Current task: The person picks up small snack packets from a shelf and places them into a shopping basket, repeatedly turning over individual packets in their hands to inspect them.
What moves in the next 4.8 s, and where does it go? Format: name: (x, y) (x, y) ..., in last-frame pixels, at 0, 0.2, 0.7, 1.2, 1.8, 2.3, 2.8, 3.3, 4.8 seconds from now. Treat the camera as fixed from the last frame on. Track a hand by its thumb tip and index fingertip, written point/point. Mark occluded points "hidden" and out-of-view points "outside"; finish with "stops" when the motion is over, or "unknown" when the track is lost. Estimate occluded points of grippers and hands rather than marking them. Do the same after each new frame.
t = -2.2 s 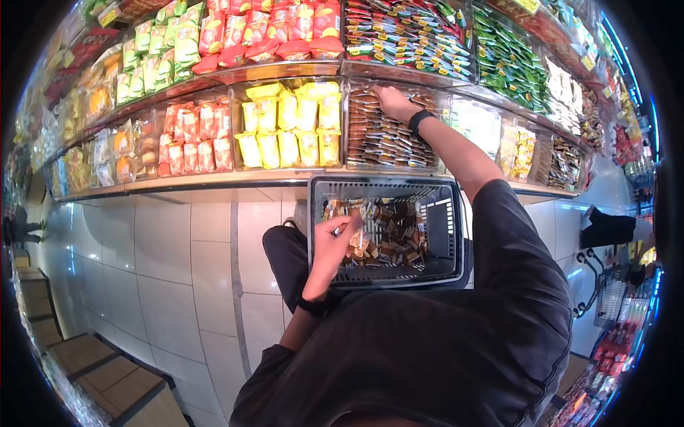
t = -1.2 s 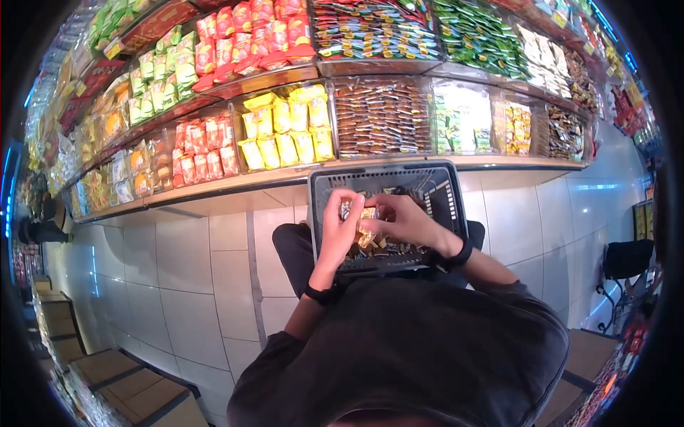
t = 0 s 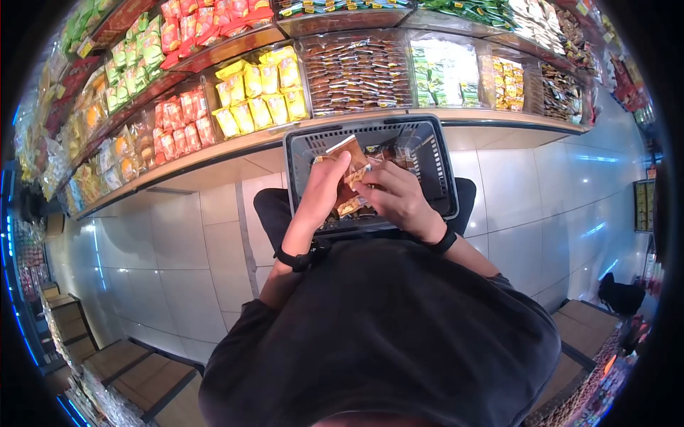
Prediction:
brown snack packet: (351, 158) (352, 162) (356, 140) (313, 165) (342, 153) (351, 47) hidden hidden hidden
brown snack packet: (347, 196) (346, 202) (344, 192) (323, 208) (338, 195) (324, 176) (323, 176) (314, 161) (339, 177)
left hand: (342, 153)/(359, 176) (344, 155)/(356, 178) (352, 162)/(353, 155) (337, 185)/(336, 180) (346, 173)/(347, 167) (324, 151)/(325, 154) (325, 157)/(323, 159) (303, 157)/(312, 146) (313, 172)/(314, 191)
right hand: (365, 195)/(362, 187) (368, 199)/(365, 193) (369, 163)/(373, 159) (339, 202)/(337, 191) (352, 167)/(351, 135) (353, 50)/(351, 46) (353, 47)/(347, 44) (338, 82)/(335, 73) (362, 178)/(361, 193)

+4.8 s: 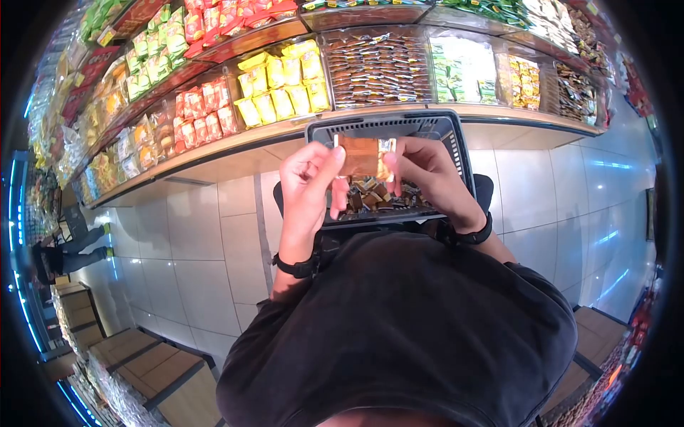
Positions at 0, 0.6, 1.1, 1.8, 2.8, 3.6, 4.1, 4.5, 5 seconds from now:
brown snack packet: (364, 158) (368, 158) (371, 128) (387, 29) hidden hidden hidden hidden hidden
brown snack packet: hidden hidden hidden hidden hidden hidden (363, 168) (383, 174) (389, 166)
brown snack packet: hidden hidden hidden hidden (347, 157) (342, 171) (361, 149) (351, 153) (349, 161)
left hand: (340, 152)/(340, 171) (350, 130)/(349, 147) (369, 145)/(366, 130) (350, 148)/(349, 140) (336, 157)/(340, 154) (343, 168)/(347, 165) (342, 156)/(349, 146) (372, 154)/(375, 140) (371, 167)/(368, 160)
right hand: (387, 159)/(386, 175) (374, 183)/(365, 187) (390, 150)/(387, 163) (395, 37)/(387, 28) (358, 181)/(355, 162) (361, 203)/(360, 199) (372, 176)/(366, 172) (372, 175)/(362, 171) (399, 147)/(385, 151)

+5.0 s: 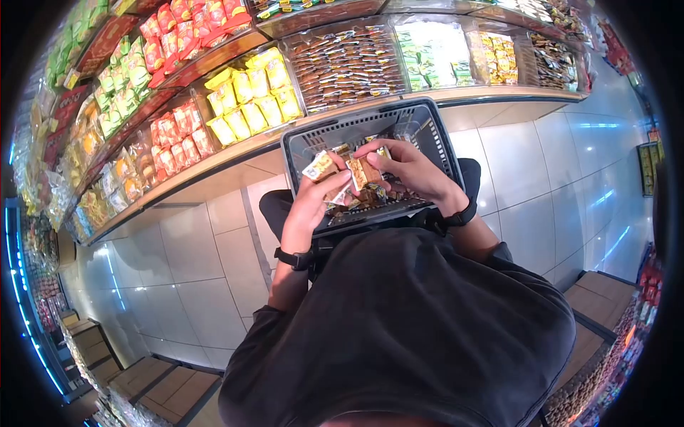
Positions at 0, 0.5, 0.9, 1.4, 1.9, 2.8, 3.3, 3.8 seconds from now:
brown snack packet: (364, 171) (358, 178) (365, 173) (351, 168) (348, 165) (358, 26) hidden hidden
brown snack packet: (324, 171) (343, 200) (336, 201) (322, 198) (315, 194) (296, 175) (308, 174) (341, 178)
left hand: (346, 174)/(343, 167) (329, 161)/(367, 173) (363, 198)/(370, 193) (345, 194)/(355, 188) (331, 188)/(343, 189) (311, 163)/(315, 170) (286, 152)/(323, 161) (318, 148)/(352, 162)
right hand: (371, 150)/(358, 157) (388, 183)/(388, 173) (388, 174)/(403, 171) (372, 167)/(367, 158) (369, 163)/(363, 154) (361, 30)/(360, 29) (358, 33)/(356, 34) (343, 165)/(339, 159)

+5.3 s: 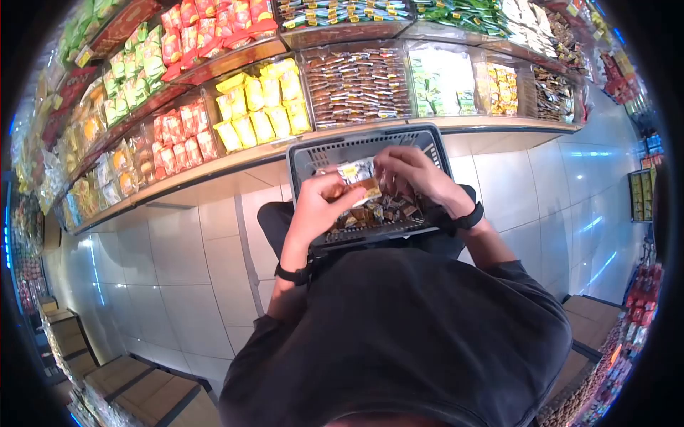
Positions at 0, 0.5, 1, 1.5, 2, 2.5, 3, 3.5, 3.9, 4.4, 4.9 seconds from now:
brown snack packet: (360, 179) (337, 60) hidden hidden hidden hidden hidden hidden hidden hidden hidden
brown snack packet: hidden hidden hidden hidden hidden (359, 189) (386, 180) (391, 179) (391, 196) (343, 176) (324, 54)
left hand: (362, 192)/(355, 192) (322, 199)/(324, 202) (265, 296)/(273, 312) (273, 312)/(285, 323) (260, 282)/(284, 274) (370, 192)/(360, 152) outside outside outside/(292, 421) (345, 186)/(340, 172) (326, 204)/(317, 203)
right hand: (383, 161)/(375, 170) (338, 61)/(338, 59) (335, 61)/(329, 58) (335, 65)/(331, 60) (358, 184)/(352, 179) (375, 182)/(371, 187) (409, 163)/(405, 173) (415, 166)/(408, 169) (424, 201)/(418, 195) (362, 177)/(361, 174) (324, 57)/(324, 54)

